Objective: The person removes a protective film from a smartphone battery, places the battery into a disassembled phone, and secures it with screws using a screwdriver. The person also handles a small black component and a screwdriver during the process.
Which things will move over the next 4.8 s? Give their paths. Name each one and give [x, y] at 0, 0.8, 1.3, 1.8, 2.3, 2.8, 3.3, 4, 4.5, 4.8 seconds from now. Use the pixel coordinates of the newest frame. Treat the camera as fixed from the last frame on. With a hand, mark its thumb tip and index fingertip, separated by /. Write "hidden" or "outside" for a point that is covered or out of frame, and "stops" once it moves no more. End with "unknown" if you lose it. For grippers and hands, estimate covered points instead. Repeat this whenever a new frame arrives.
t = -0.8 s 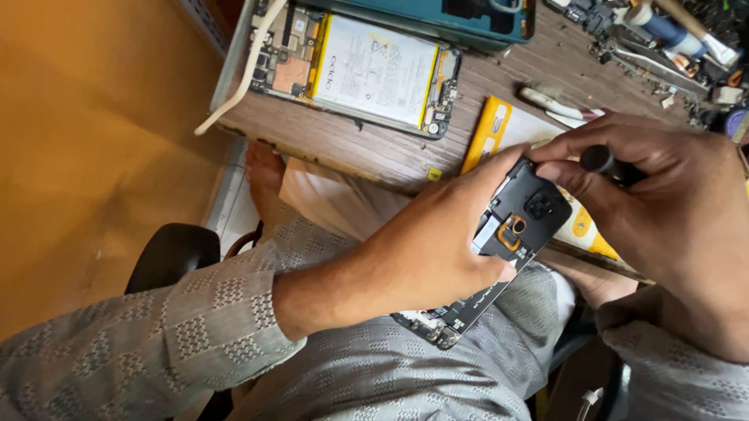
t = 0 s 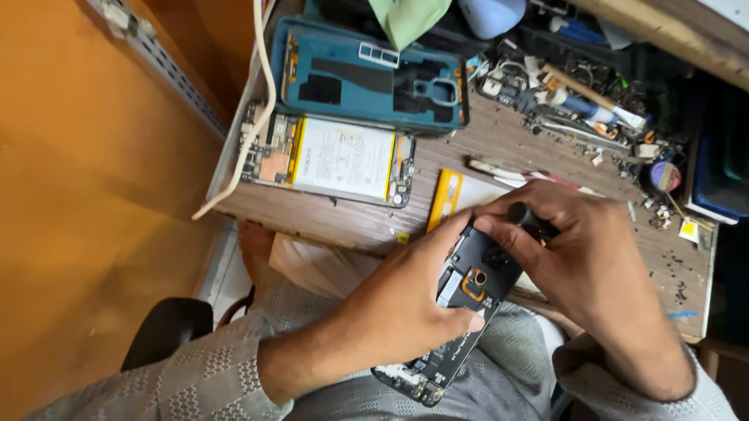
black smartphone with back cover removed: [454, 306] [450, 308] [451, 309] [453, 309] [450, 307] [452, 308] [451, 310] [451, 310] [461, 316] [459, 285]
black precision screwdriver: [529, 222] [590, 258] [584, 251] [566, 268] [570, 240] [550, 237] [563, 220] [556, 235] [622, 257] [555, 322]
left hand: [483, 320]/[484, 207] [477, 327]/[470, 205] [478, 326]/[473, 205] [479, 325]/[472, 204] [480, 323]/[471, 205] [479, 324]/[472, 205] [481, 324]/[474, 206] [477, 328]/[475, 208] [486, 337]/[472, 203] [490, 297]/[435, 167]
right hand: [488, 227]/[492, 212] [586, 252]/[675, 249] [583, 259]/[688, 256] [568, 285]/[660, 266] [534, 238]/[644, 200] [551, 238]/[620, 187] [532, 229]/[628, 166] [524, 226]/[598, 178] [578, 282]/[647, 235] [508, 352]/[507, 297]

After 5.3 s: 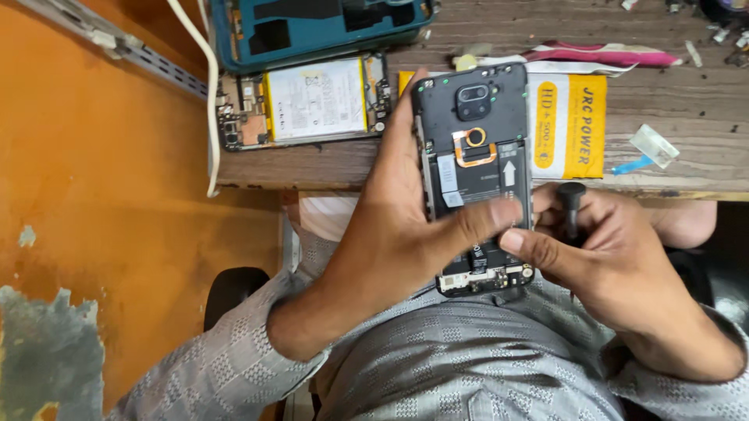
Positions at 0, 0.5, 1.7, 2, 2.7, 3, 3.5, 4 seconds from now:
black smartphone with back cover removed: [475, 180] [494, 186] [547, 305] [544, 272] [458, 171] [456, 169] [462, 172] [459, 167]
black precision screwdriver: [571, 210] [598, 202] [616, 296] [598, 195] outside outside outside hidden
left hand: [522, 212]/[432, 76] [488, 226]/[454, 132] [510, 368]/[526, 335] [494, 317]/[540, 300] [455, 206]/[487, 120] [451, 202]/[476, 113] [454, 206]/[480, 128] [449, 201]/[475, 117]
right hand: [507, 238]/[509, 229] [543, 243]/[544, 233] [625, 318]/[575, 294] [548, 252]/[528, 232] outside outside outside [543, 22]/outside

